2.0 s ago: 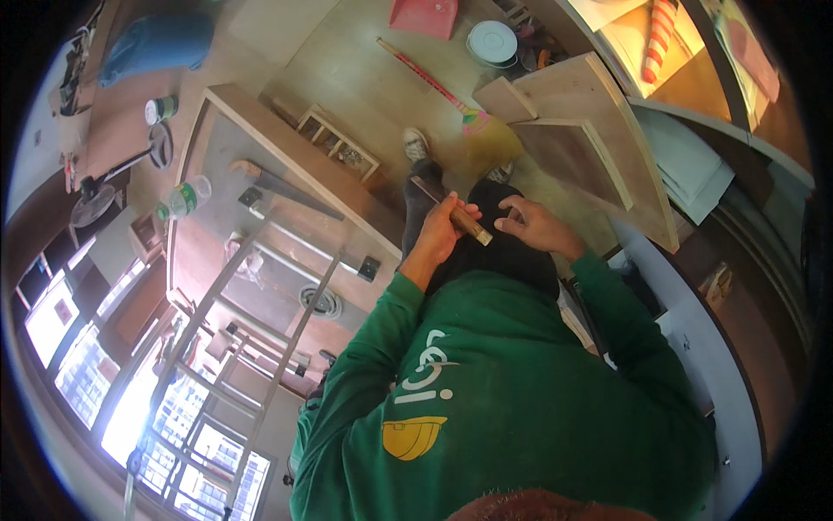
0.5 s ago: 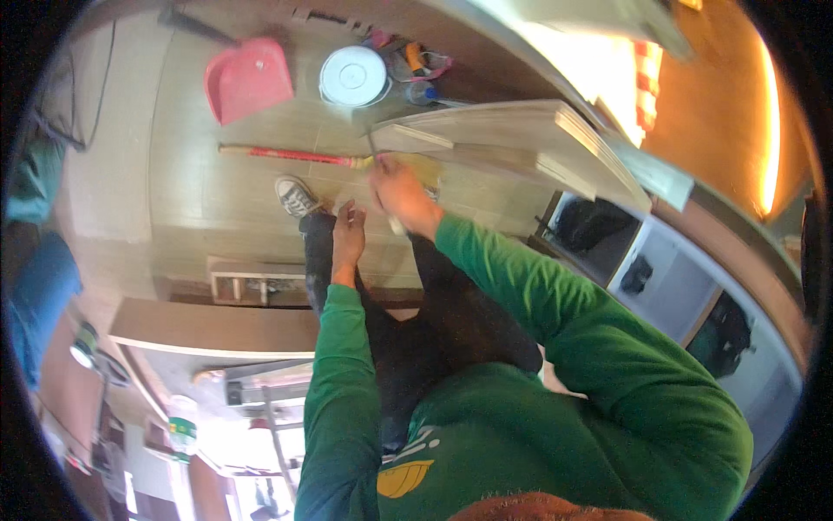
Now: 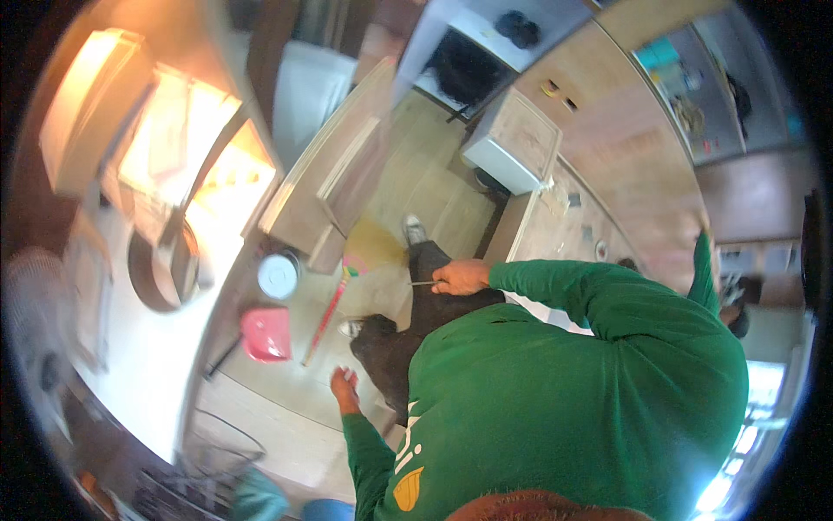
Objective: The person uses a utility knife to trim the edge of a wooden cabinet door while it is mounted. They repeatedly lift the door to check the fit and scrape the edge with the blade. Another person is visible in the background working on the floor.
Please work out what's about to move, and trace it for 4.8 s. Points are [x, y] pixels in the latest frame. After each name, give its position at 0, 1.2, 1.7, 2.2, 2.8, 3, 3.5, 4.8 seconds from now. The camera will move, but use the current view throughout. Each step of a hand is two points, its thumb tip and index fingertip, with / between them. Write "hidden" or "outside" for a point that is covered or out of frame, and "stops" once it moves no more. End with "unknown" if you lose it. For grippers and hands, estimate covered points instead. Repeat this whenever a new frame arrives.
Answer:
wooden-handled chisel: [440, 283] hidden hidden [480, 160] [441, 243] [440, 244] [455, 229] [311, 254]
small white block: hidden hidden hidden [450, 163] [367, 262] [367, 264] [371, 248] [281, 255]
left hand: [336, 367]/[338, 364] [433, 317]/[428, 323] [440, 243]/[429, 255] [441, 172]/[452, 169] [355, 270]/[360, 250] [352, 275]/[354, 256] [358, 253]/[359, 240] [332, 305]/[332, 305]
right hand: [434, 290]/[440, 285] [471, 41]/[474, 36] [484, 45]/[486, 46] [480, 161]/[467, 158] [424, 237]/[428, 250] [417, 244]/[428, 252] [405, 246]/[404, 243] [289, 256]/[294, 257]

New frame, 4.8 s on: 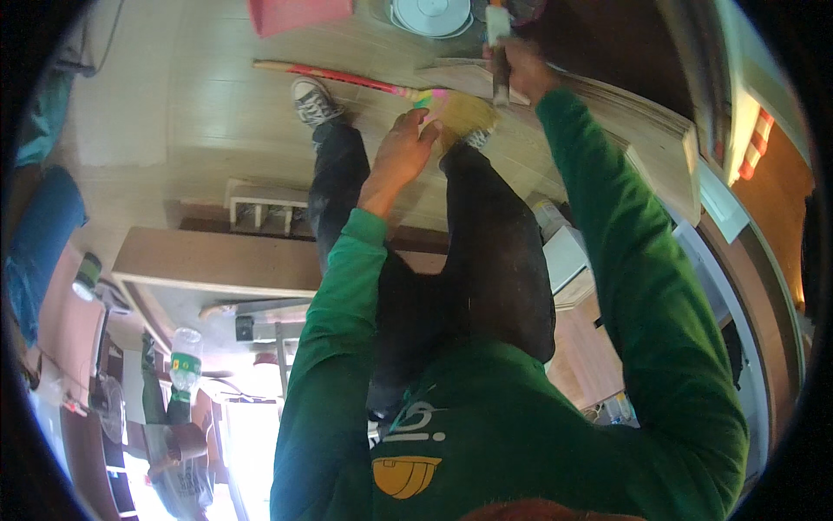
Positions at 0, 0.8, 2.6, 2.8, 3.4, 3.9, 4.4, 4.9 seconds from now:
wooden hand plane: hidden hidden [498, 66] [490, 192] [541, 300] [566, 330] [588, 334] [624, 352]
left hand: [439, 128]/[423, 116] [438, 132]/[425, 111] [408, 125]/[402, 107] [469, 153]/[452, 122] [544, 283]/[523, 272] [536, 253]/[533, 224] [596, 311]/[589, 290] [628, 345]/[626, 334]
right hand: [499, 40]/[491, 44] outside [497, 76]/[496, 66] [498, 204]/[485, 179] [549, 338]/[543, 310] [566, 347]/[553, 328] [585, 349]/[578, 338] [620, 367]/[626, 355]

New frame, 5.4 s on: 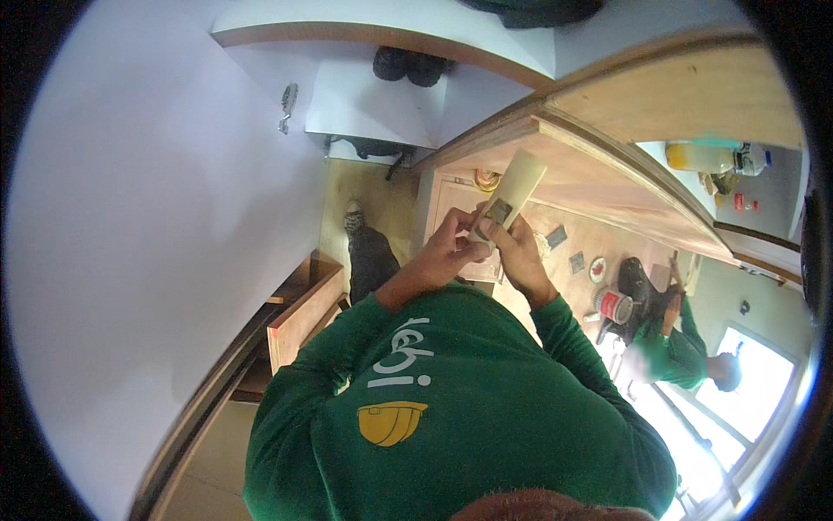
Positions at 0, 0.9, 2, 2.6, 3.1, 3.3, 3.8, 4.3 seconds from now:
wooden hand plane: [508, 198] [503, 129] [501, 128] [473, 141] [473, 140] [457, 145] [498, 126] [474, 140]
left hand: [483, 249]/[476, 226] [507, 146]/[496, 123] [501, 148]/[497, 130] [473, 164]/[468, 146] [476, 156]/[467, 138] [461, 161]/[455, 143] [501, 155]/[497, 136] [471, 161]/[468, 138]
right hand: [484, 231]/[482, 215] [513, 136]/[513, 118] [510, 131]/[494, 122] [475, 150]/[463, 144] [474, 149]/[470, 142] [464, 153]/[462, 150] [499, 135]/[476, 129] [472, 152]/[471, 143]

